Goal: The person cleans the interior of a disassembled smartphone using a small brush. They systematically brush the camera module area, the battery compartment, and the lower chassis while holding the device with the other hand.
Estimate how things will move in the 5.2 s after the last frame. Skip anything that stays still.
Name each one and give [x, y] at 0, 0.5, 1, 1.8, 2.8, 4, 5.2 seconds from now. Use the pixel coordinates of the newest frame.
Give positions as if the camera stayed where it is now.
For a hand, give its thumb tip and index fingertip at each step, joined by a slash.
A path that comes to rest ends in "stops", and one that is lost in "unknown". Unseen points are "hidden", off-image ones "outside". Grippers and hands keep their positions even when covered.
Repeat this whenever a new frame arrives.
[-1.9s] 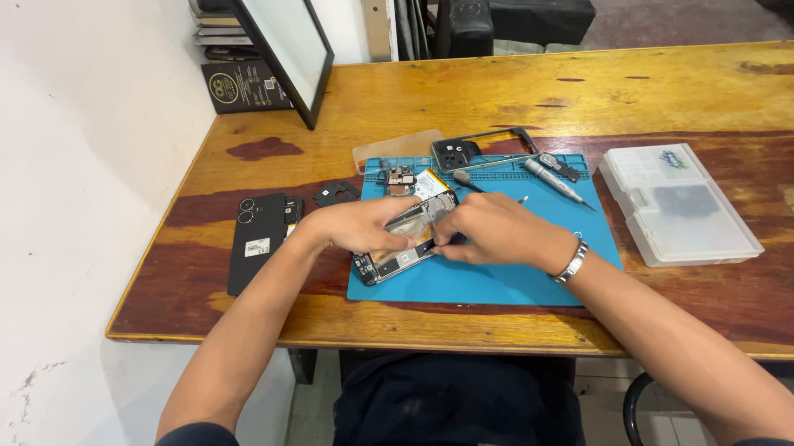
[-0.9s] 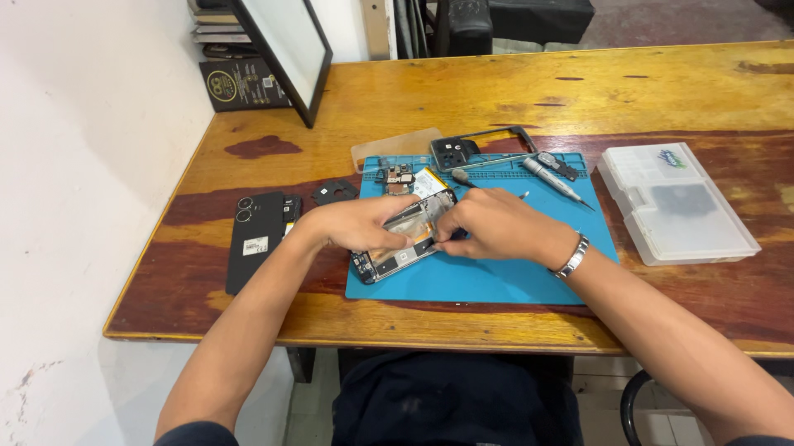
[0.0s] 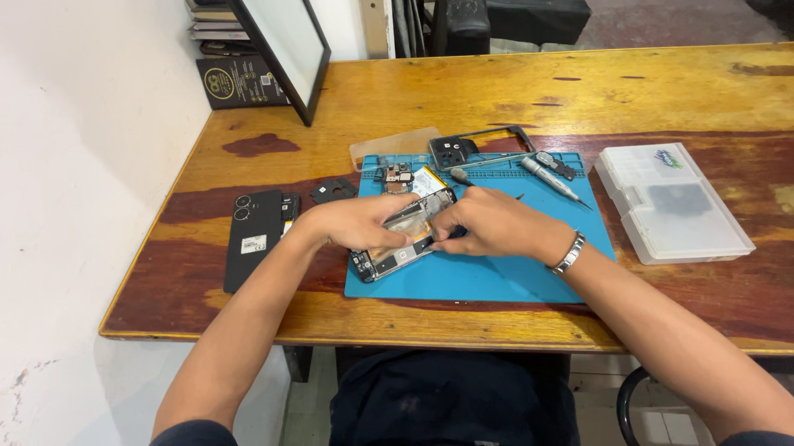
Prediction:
blue pry tool: hidden [459, 230] [458, 232] [456, 234] [455, 233] [450, 247] [467, 232]
right hand: [437, 251]/[447, 246] [442, 247]/[449, 243] [441, 249]/[449, 244] [440, 251]/[444, 246] [441, 248]/[445, 242] [452, 258]/[429, 252] [450, 247]/[460, 240]

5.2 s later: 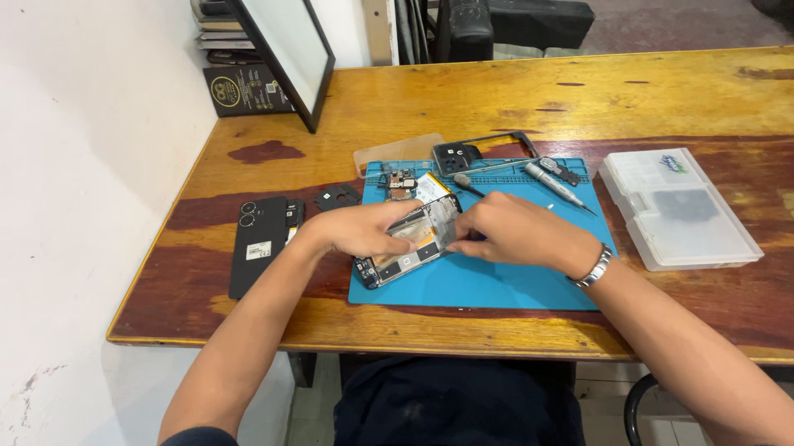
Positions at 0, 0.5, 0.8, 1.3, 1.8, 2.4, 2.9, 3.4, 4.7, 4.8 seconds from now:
blue pry tool: [473, 237] hidden hidden hidden hidden hidden hidden hidden [455, 233] [454, 239]
right hand: [456, 252]/[466, 244] [449, 252]/[457, 244] [444, 255]/[454, 247] [442, 255]/[453, 248] [442, 255]/[448, 247] [440, 253]/[448, 245] [444, 251]/[455, 243] [447, 252]/[452, 243] stops

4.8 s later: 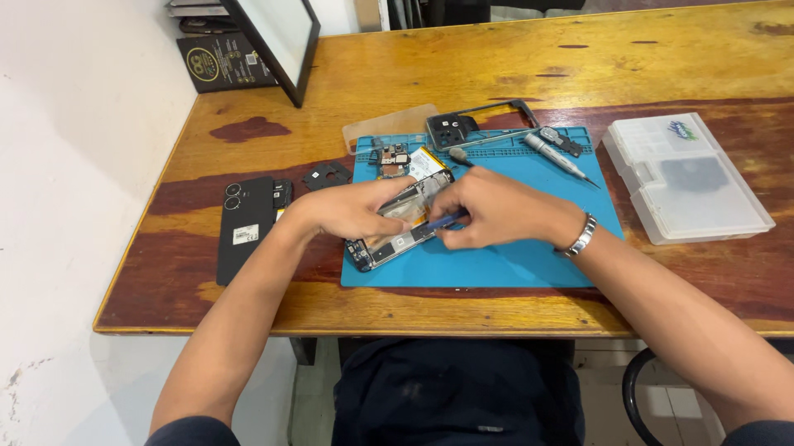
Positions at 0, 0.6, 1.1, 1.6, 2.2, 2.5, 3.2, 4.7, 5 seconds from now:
blue pry tool: [447, 221] [447, 202] [440, 221] [436, 234] [440, 239] [436, 241] [446, 251] [459, 226] [452, 217]
left hand: [404, 229]/[414, 183] [410, 231]/[425, 197] [412, 236]/[420, 210] [404, 243]/[424, 199] [390, 266]/[423, 191] [391, 267]/[423, 189] [401, 255]/[432, 195] [399, 210]/[426, 187] [397, 212]/[425, 188]
right hand: [444, 239]/[441, 229] [436, 216]/[425, 197] [438, 237]/[426, 225] [428, 252]/[416, 237] [440, 256]/[428, 245] [437, 258]/[426, 243] [441, 265]/[419, 249] [454, 241]/[411, 212] [452, 231]/[417, 210]

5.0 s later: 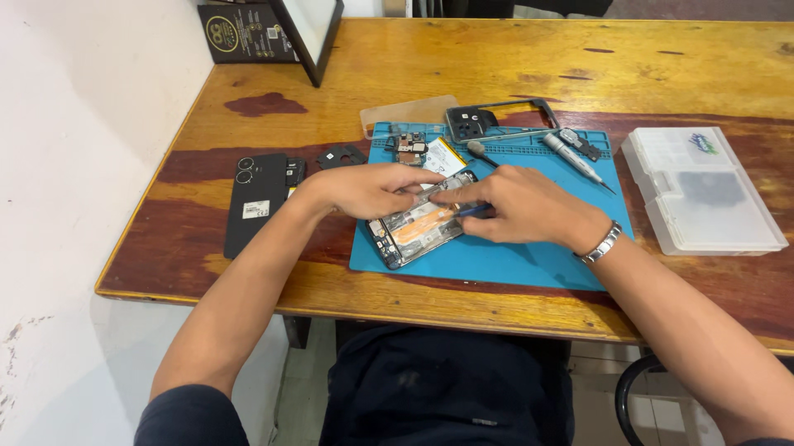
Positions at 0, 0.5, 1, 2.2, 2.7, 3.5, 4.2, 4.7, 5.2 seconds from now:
opened smartphone chassis: [424, 221] [424, 224] [440, 190] [456, 172] stops
blue pry tool: [473, 211] [467, 216] [457, 186] hidden hidden hidden hidden hidden hidden
left hand: [416, 202]/[445, 181] [413, 208]/[445, 188] [432, 176]/[457, 151] [439, 155]/[447, 143] [438, 168]/[448, 138] [432, 177]/[449, 136] [431, 176]/[446, 125] stops
right hand: [471, 225]/[437, 201] [454, 226]/[442, 202] [462, 198]/[451, 179] [461, 188]/[447, 179] [484, 202]/[442, 184] [471, 211]/[442, 201] [471, 222]/[443, 216] [480, 220]/[444, 216] [474, 225]/[441, 221]

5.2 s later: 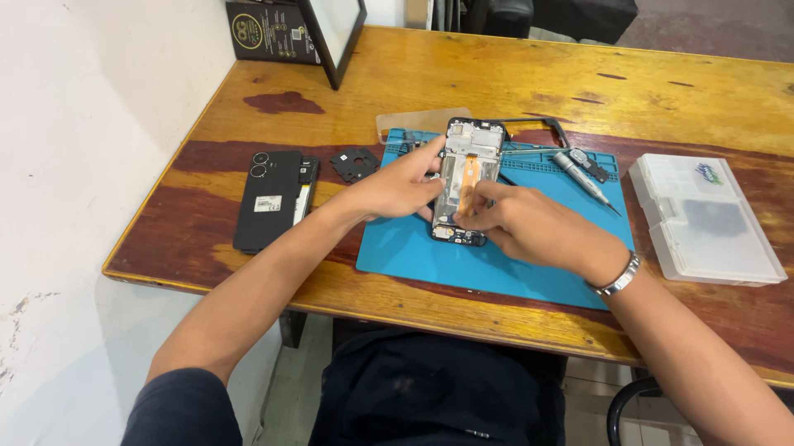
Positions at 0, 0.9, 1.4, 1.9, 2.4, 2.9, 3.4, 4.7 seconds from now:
opened smartphone chassis: [468, 182] [473, 179] [477, 177] [483, 188] [473, 184] [471, 177] [453, 158] [444, 248]
small black-handled brush: [507, 181] [507, 181] [507, 181] [507, 181] [507, 181] [507, 181] [507, 181] [542, 199]
left hand: [445, 183]/[462, 138] [443, 211]/[463, 127] [457, 212]/[460, 129] [469, 196]/[480, 151] [458, 174]/[465, 155] [456, 170]/[456, 156] [439, 148]/[435, 136] [452, 176]/[459, 166]
right hand: [485, 233]/[453, 227] [502, 219]/[458, 217] [514, 202]/[468, 193] [526, 179]/[482, 160] [510, 188]/[476, 167] [500, 186]/[468, 164] [497, 197]/[465, 171] [516, 187]/[536, 192]

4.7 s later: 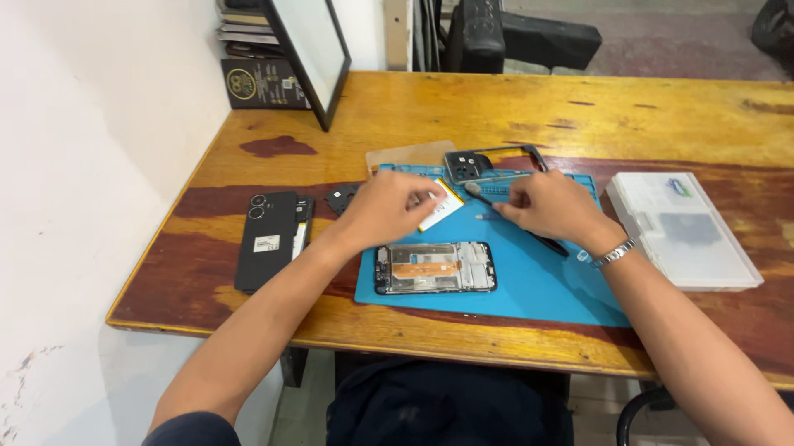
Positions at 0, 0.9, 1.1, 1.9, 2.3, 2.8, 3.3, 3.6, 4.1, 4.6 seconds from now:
small black-handled brush: [516, 221] [497, 211] [497, 211] [501, 191] [492, 191] [493, 189] [487, 190] [492, 190] [507, 181] [502, 183]
phone motherboard with copper foil: [403, 187] [403, 187] [403, 187] [410, 192] [413, 193] [418, 186] [435, 183] [441, 190] [434, 186] [446, 189]
small black speaker module: hidden [419, 200] [422, 201] [452, 229] [451, 236] stops
left hand: [438, 203]/[444, 193] [415, 214]/[406, 202] [419, 207]/[411, 199] [461, 250]/[458, 227] [422, 205]/[404, 166] [427, 199]/[417, 188] [420, 165]/[431, 173] [430, 176]/[437, 180] [425, 173]/[430, 182] [437, 186]/[445, 161]
right hand: [499, 209]/[518, 213] [497, 222]/[505, 213] [497, 221]/[503, 211] [494, 202]/[491, 183] [492, 201]/[484, 183] [491, 199]/[482, 181] [483, 196]/[486, 189] [487, 195]/[498, 190] [499, 185]/[509, 181] [489, 189]/[502, 187]

